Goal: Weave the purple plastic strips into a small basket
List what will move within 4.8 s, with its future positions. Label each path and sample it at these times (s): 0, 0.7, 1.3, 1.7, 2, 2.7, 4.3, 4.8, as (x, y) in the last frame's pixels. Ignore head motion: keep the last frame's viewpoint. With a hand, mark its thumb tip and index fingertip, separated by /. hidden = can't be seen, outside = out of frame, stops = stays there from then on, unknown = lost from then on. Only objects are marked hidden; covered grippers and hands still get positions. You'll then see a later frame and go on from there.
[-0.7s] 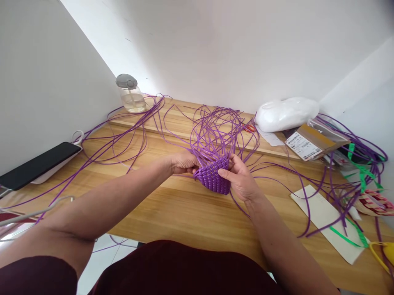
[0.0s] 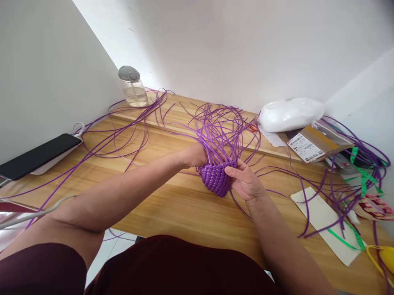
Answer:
purple woven basket with loose strip ends: (216, 178) (218, 176) (219, 175) (220, 175) (220, 176) (221, 174) (199, 167) (200, 158)
red-handled scissors: (252, 128) (252, 128) (252, 128) (252, 128) (252, 128) (252, 128) (252, 128) (270, 118)
left hand: (229, 165)/(231, 162) (212, 170)/(211, 167) (215, 169)/(210, 168) (215, 171)/(211, 169) (213, 172)/(210, 170) (215, 169)/(214, 169) (191, 154)/(194, 150) (179, 131)/(179, 138)

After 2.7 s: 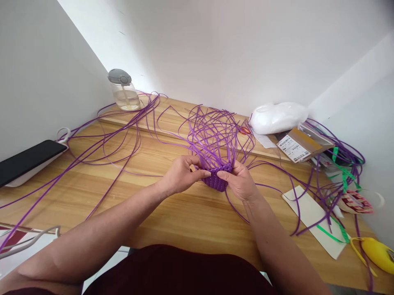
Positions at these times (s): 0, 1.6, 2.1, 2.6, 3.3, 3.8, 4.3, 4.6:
purple woven basket with loose strip ends: (216, 178) (194, 171) (194, 162) (202, 171) (210, 186) (212, 189) stops
red-handled scissors: (244, 129) (244, 129) (260, 121) (286, 107) (224, 172) (227, 178) stops
left hand: (210, 173)/(209, 173) (185, 158)/(189, 154) (173, 136)/(173, 143) (192, 143)/(189, 144) (217, 151)/(210, 153) (222, 156)/(213, 154) stops

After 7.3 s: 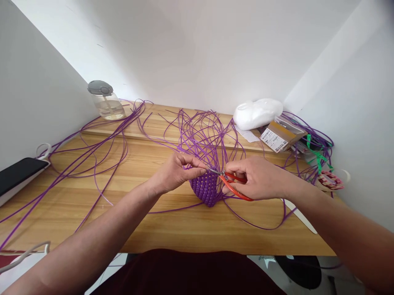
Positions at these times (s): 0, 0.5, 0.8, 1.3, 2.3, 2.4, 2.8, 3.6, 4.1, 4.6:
purple woven basket with loose strip ends: (204, 187) (204, 186) (203, 187) (203, 187) (202, 186) (202, 186) (202, 187) (199, 182) (172, 173) (170, 172)
red-handled scissors: (229, 180) (230, 180) (230, 180) (230, 179) (229, 179) (229, 179) (230, 180) (250, 188) (262, 160) (249, 136)
left hand: (208, 171)/(207, 171) (207, 171)/(205, 172) (206, 172)/(203, 172) (205, 172)/(203, 172) (205, 172)/(203, 172) (205, 172)/(203, 172) (204, 172)/(203, 171) (196, 160)/(193, 161) (163, 144)/(158, 147) (154, 147)/(150, 154)
right hand: (224, 187)/(242, 185) (225, 187)/(242, 184) (225, 187)/(242, 184) (224, 187)/(242, 183) (224, 188)/(244, 184) (224, 188)/(244, 184) (225, 185)/(245, 184) (244, 190)/(250, 194) (262, 161)/(262, 164) (247, 136)/(251, 140)

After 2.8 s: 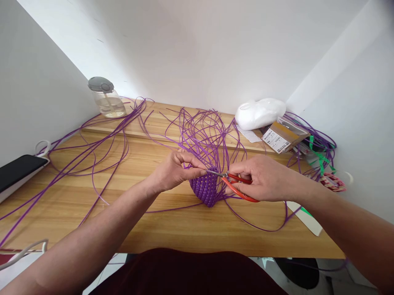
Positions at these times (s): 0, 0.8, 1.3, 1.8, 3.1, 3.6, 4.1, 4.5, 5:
purple woven basket with loose strip ends: (204, 188) (202, 183) (173, 172) (171, 172) (191, 129) (187, 173) (184, 170) (181, 163) (178, 169)
red-handled scissors: (233, 181) (253, 190) (264, 161) (251, 137) stops
left hand: (207, 172)/(206, 172) (198, 160)/(196, 161) (165, 143)/(160, 146) (156, 146)/(152, 153) (216, 153)/(226, 150) (201, 202)/(202, 202) (197, 197)/(200, 196) (188, 185)/(195, 177) (181, 182)/(165, 162)
right hand: (229, 186)/(249, 186) (247, 191)/(253, 195) (264, 161)/(264, 165) (249, 136)/(253, 140) unknown

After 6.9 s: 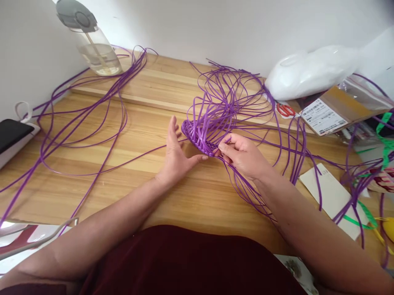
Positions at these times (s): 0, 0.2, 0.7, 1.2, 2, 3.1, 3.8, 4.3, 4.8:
purple woven basket with loose strip ends: (202, 139) (209, 140) (220, 134) (205, 154) (204, 158) (220, 191) (220, 201) (216, 212) (220, 216)
left hand: (210, 155)/(185, 115) (210, 152)/(214, 145) (219, 151)/(222, 151) (215, 173)/(221, 176) (219, 191)/(227, 185) (227, 176)/(226, 173) (228, 174)/(227, 171) (223, 194)/(251, 194) (228, 196)/(239, 201)
right hand: (218, 144)/(221, 147) (218, 141)/(220, 144) (232, 136)/(236, 141) (218, 170)/(215, 173) (222, 170)/(223, 171) (244, 178)/(241, 176) (242, 192)/(247, 189) (245, 203)/(240, 197) (247, 204)/(242, 204)

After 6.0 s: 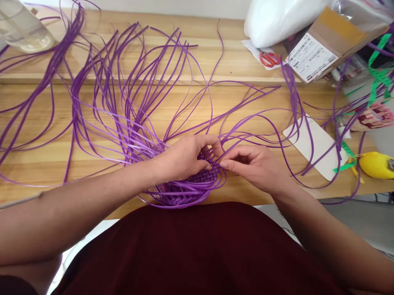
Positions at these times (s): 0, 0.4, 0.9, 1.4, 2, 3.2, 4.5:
left hand: (211, 165)/(219, 158) (210, 164)/(224, 155) (210, 164)/(223, 155) (209, 164)/(222, 153) (209, 164)/(222, 150) (211, 167)/(219, 155) (204, 166)/(217, 163)

